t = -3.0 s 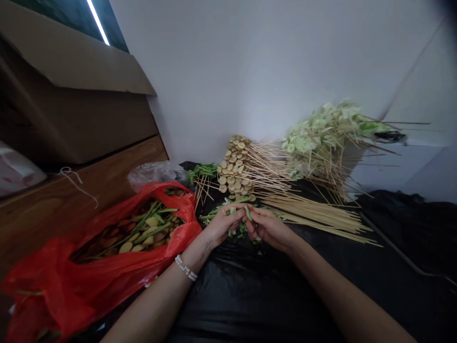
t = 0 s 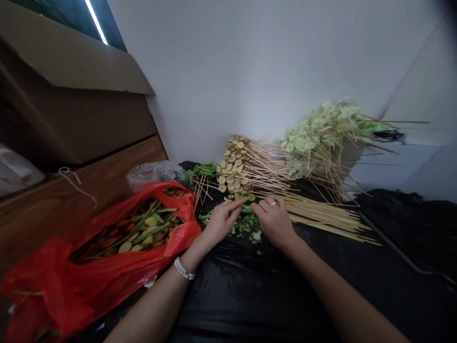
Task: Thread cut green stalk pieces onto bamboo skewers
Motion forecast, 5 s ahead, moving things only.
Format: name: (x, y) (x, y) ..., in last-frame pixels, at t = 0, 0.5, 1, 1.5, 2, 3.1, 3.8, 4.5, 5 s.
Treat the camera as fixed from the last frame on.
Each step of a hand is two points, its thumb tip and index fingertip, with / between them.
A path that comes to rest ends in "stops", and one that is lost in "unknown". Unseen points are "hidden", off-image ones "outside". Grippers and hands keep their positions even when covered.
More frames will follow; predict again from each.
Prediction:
flat green bean pod: (247, 207) (246, 211) (246, 212) (244, 207) (258, 192) (246, 208) (244, 212) (264, 215) (257, 220)
left hand: (241, 208)/(247, 201) (243, 219)/(248, 218) (243, 217)/(242, 224) (237, 202)/(238, 210) (250, 215)/(253, 218) (247, 214)/(251, 214) (242, 217)/(242, 222) (246, 210)/(245, 215) (255, 223)/(251, 230)
right hand: (257, 210)/(253, 208) (249, 217)/(251, 219) (250, 218)/(249, 220) (251, 212)/(248, 205) (256, 202)/(255, 207) (250, 213)/(247, 212) (249, 217)/(245, 217) (276, 192)/(273, 189) (265, 195)/(266, 196)

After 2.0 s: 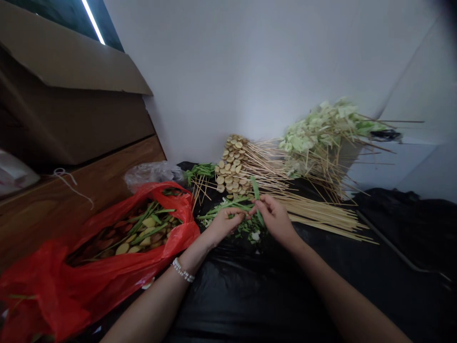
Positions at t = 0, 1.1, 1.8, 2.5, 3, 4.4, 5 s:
flat green bean pod: (256, 192) (245, 209) (242, 212) (262, 216) (255, 220) (248, 208) (242, 210)
left hand: (248, 215)/(251, 218) (245, 214)/(250, 215) (241, 217)/(241, 223) (244, 211)/(243, 215) (254, 224)/(249, 230) (246, 211)/(244, 219) unknown
right hand: (255, 202)/(253, 207) (249, 213)/(245, 212) (247, 217)/(244, 217) (274, 192)/(271, 189) (263, 195)/(264, 196) (256, 200)/(259, 203) (252, 205)/(256, 208)

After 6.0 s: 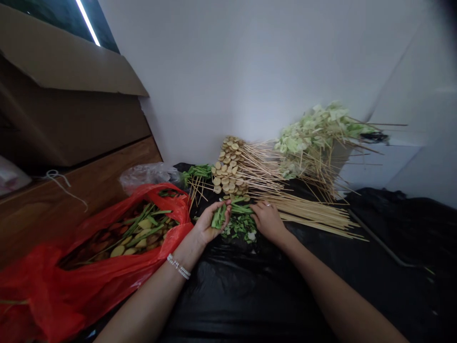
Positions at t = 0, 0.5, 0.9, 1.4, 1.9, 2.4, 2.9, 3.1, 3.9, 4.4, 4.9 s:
handful of green bean pieces: (218, 217) (219, 221) (216, 222) (223, 213) (222, 212) (220, 211) (218, 210) (223, 212) (217, 208) (219, 224) (222, 228)
long green bean pod: hidden (246, 207) (244, 202) (240, 209) (240, 217) (238, 215) (240, 207) (240, 206) (240, 207) (250, 226) (260, 205)
left hand: (225, 205)/(229, 202) (229, 207)/(229, 202) (224, 197)/(225, 201) (240, 210)/(238, 213) (238, 223)/(243, 227) (236, 218)/(240, 223) (236, 205)/(237, 208) (240, 211)/(240, 209) (233, 203)/(232, 207) (233, 205)/(236, 208) (244, 216)/(240, 224)
right hand: (253, 215)/(250, 210) (260, 201)/(258, 202) (257, 203)/(254, 207) (245, 214)/(243, 211) (247, 221)/(245, 224) (244, 221)/(239, 220) (247, 211)/(242, 207) (245, 213)/(240, 202) (248, 211)/(247, 211) (243, 212)/(238, 214) (260, 194)/(260, 195)

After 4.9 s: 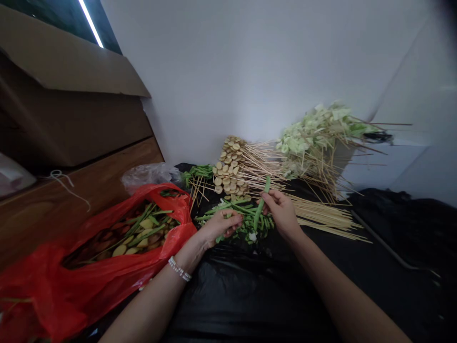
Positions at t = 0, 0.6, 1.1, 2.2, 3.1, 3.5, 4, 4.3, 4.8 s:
handful of green bean pieces: (223, 229) (225, 215) hidden (227, 213) (224, 212) (223, 212) (217, 218) stops
long green bean pod: (261, 205) (247, 195) (259, 203) (238, 207) (242, 211) (242, 209) (246, 215) (246, 221) (239, 213)
left hand: (245, 216)/(240, 225) (242, 212)/(243, 218) (243, 214)/(242, 226) (245, 217)/(242, 206) (241, 219)/(242, 212) (240, 211)/(238, 216) (227, 198)/(227, 205) (237, 206)/(234, 210) (234, 203)/(232, 207)
right hand: (261, 194)/(261, 195) (253, 205)/(250, 205) (246, 215)/(243, 207) (246, 217)/(237, 206) (248, 215)/(247, 214) (246, 213)/(244, 215) (245, 213)/(241, 204) (244, 212)/(240, 212) (243, 216)/(245, 227)

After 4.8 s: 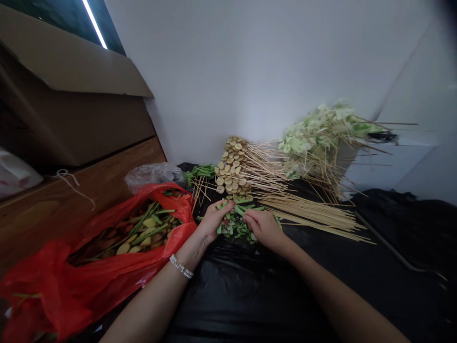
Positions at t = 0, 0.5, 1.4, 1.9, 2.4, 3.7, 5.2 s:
handful of green bean pieces: (221, 219) (222, 228) (223, 224) (215, 214) (223, 226) (228, 228) (241, 245)
left hand: (237, 203)/(234, 207) (239, 206)/(236, 211) (235, 203)/(235, 210) (222, 195)/(225, 196) (241, 209)/(242, 208) (241, 212)/(242, 209) (231, 201)/(231, 200)
right hand: (245, 216)/(247, 227) (240, 224)/(243, 228) (245, 219)/(239, 219) (253, 209)/(253, 210) (242, 214)/(240, 223) (260, 199)/(259, 212) (259, 205)/(253, 205)

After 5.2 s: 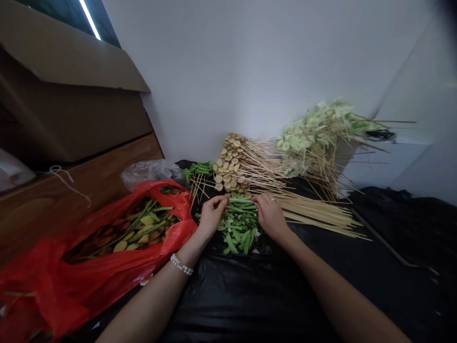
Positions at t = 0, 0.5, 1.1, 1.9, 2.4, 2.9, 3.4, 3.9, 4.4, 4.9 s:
green bean pod: (242, 200) (241, 204) (239, 211) (242, 208) (242, 205) (242, 207) (242, 203) (242, 206) (244, 202) (255, 203)
left hand: (230, 199)/(229, 197) (238, 207)/(241, 207) (235, 214)/(238, 218) (241, 213)/(241, 219) (241, 208)/(241, 210) (239, 206)/(240, 209) (241, 209)/(241, 217) (239, 204)/(241, 215) (239, 202)/(242, 212) (230, 200)/(223, 211)
right hand: (257, 203)/(252, 202) (247, 210)/(244, 206) (243, 217)/(242, 217) (246, 212)/(244, 210) (248, 208)/(244, 205) (246, 208)/(242, 207) (248, 210)/(246, 209) (246, 208)/(241, 207) (245, 207)/(239, 208) (255, 196)/(251, 197)

